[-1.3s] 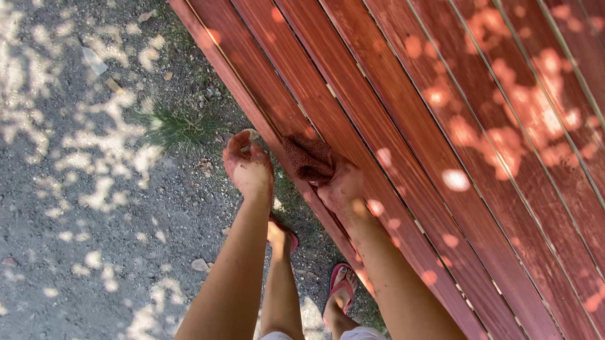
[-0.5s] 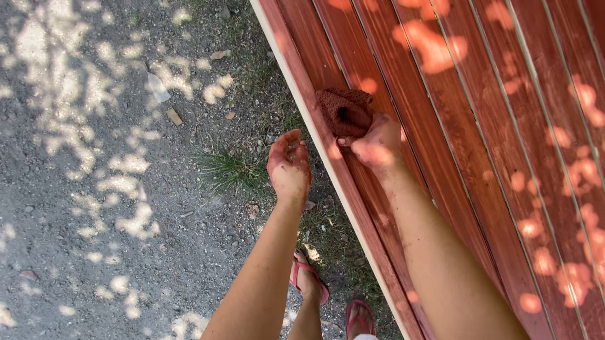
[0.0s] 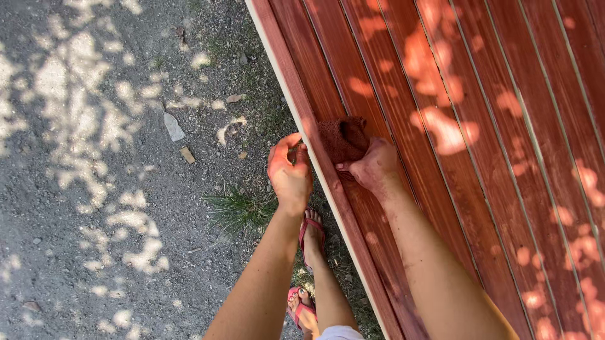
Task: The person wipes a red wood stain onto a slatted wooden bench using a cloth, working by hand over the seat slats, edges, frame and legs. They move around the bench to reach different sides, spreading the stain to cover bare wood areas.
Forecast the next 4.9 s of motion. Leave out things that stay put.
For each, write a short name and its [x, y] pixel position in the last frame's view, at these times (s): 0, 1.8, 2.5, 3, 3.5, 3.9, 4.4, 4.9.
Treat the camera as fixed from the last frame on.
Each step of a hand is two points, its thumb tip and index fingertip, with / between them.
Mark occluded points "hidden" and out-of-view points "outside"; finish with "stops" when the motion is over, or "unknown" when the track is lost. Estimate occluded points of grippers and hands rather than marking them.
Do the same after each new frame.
red-stained cloth: [343, 139] [317, 92] [312, 62] outside [301, 41] [292, 32] outside [275, 5]
left hand: [301, 145]/[297, 135] [272, 104]/[268, 90] [244, 6]/[239, 3] outside outside outside outside outside
right hand: [334, 163]/[350, 144] [324, 118]/[331, 111] [297, 78]/[310, 59] outside [303, 39]/[309, 46] [280, 47]/[305, 45] outside outside

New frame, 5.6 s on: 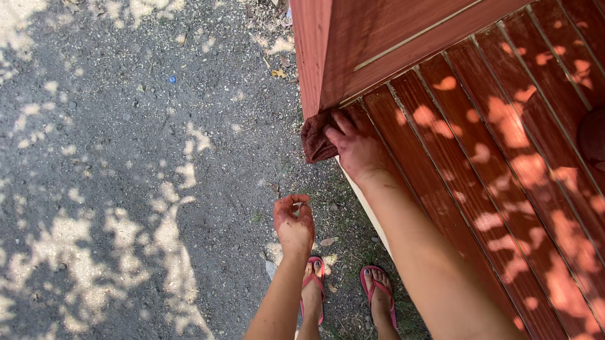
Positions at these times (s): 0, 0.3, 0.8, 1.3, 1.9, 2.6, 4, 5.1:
red-stained cloth: [320, 137] [337, 170] [382, 282] outside outside outside outside outside
left hand: [304, 208]/[307, 200] [311, 197]/[315, 189] [371, 252]/[383, 236] outside outside outside outside outside
right hand: [343, 141]/[329, 131] [359, 178]/[341, 160] [401, 296]/[394, 273] outside outside outside outside outside

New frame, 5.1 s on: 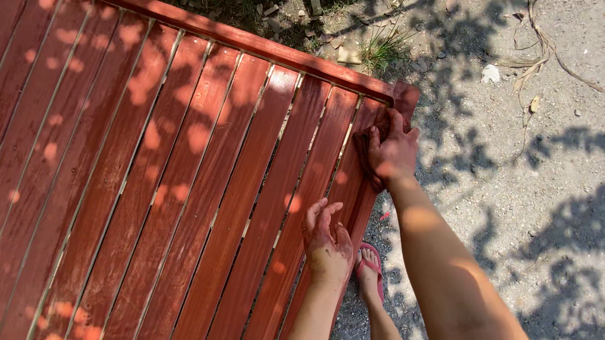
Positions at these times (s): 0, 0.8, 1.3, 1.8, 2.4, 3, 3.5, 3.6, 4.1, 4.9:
red-stained cloth: [374, 151] [376, 209] [376, 168] [374, 170] [373, 174] [368, 184] [371, 173] [369, 174] [379, 173] [375, 173]
left hand: [339, 227]/[338, 206] [346, 191]/[347, 174] [348, 174]/[349, 161] [363, 164]/[361, 150] [365, 167]/[367, 154] [363, 168]/[362, 153] [357, 173]/[362, 159] [356, 173]/[361, 159] [356, 172]/[362, 158] [351, 170]/[359, 157]
right hand: [373, 136]/[391, 114] [394, 178]/[383, 166] [376, 165]/[372, 162] [375, 167]/[372, 158] [374, 166]/[371, 159] [373, 168]/[368, 167] [374, 160]/[371, 158] [371, 160]/[368, 162] [382, 161]/[379, 157] [372, 180]/[377, 170]

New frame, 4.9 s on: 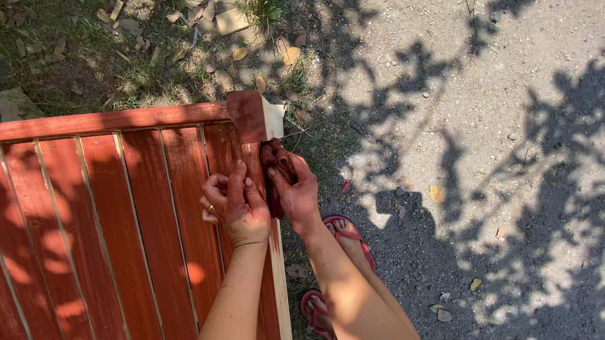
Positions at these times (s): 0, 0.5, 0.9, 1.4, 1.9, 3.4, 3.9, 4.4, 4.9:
red-stained cloth: [275, 173] [286, 243] [285, 224] [290, 275] [289, 245] outside [286, 308] [275, 322] [246, 130]
left hand: [247, 182]/[246, 166] [221, 217]/[206, 201] [252, 245]/[249, 226] [253, 255]/[246, 232] [254, 257]/[238, 233] outside/[215, 305] outside/[212, 324] outside/[200, 324] outside/[221, 309]
right hand: [274, 184]/[277, 167] [279, 238]/[284, 216] [282, 233]/[286, 211] [286, 266]/[290, 246] [286, 242]/[289, 222] outside/[297, 337] [288, 325]/[294, 305] outside/[269, 325] [258, 161]/[244, 129]

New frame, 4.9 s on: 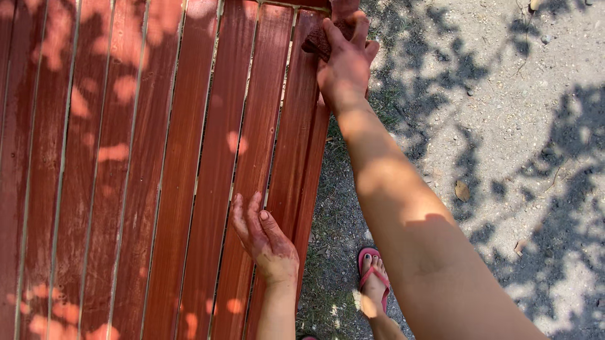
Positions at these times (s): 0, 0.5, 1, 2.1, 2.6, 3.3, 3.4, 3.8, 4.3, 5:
red-stained cloth: [326, 40] [300, 266] outside [309, 260] outside [326, 166] [322, 191] outside outside [325, 154]
left hand: [259, 211]/[259, 193] [247, 295]/[250, 266] outside [275, 319]/[267, 295] [284, 302]/[273, 274] [276, 284]/[265, 262] [274, 285]/[263, 263] outside/[257, 317] outside [263, 298]/[255, 272]
right hand: [325, 77]/[325, 38] [287, 291]/[303, 266] outside [312, 257]/[307, 243] [298, 309]/[291, 303] [331, 161]/[327, 146] [330, 184]/[326, 170] [322, 319]/[322, 300] outside/[297, 331] [338, 147]/[337, 128]

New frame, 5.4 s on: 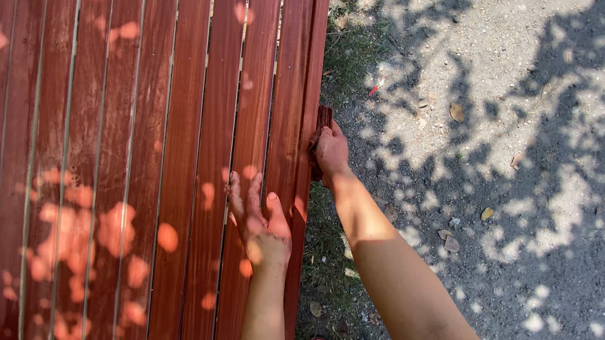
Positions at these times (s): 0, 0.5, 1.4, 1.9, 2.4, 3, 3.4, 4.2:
red-stained cloth: [320, 140] [304, 301] [302, 256] [297, 333] [299, 324] [319, 188] [307, 279] outside
left hand: [273, 196]/[261, 177] [258, 324]/[249, 303] outside/[256, 325] outside/[241, 337] outside/[255, 326] [259, 339]/[248, 319] outside/[254, 335] outside
right hand: [326, 130]/[320, 121] [308, 306]/[313, 286] [307, 273]/[314, 250] [303, 325]/[305, 302] [303, 311]/[302, 291] [313, 187]/[309, 176] [309, 269]/[307, 253] outside

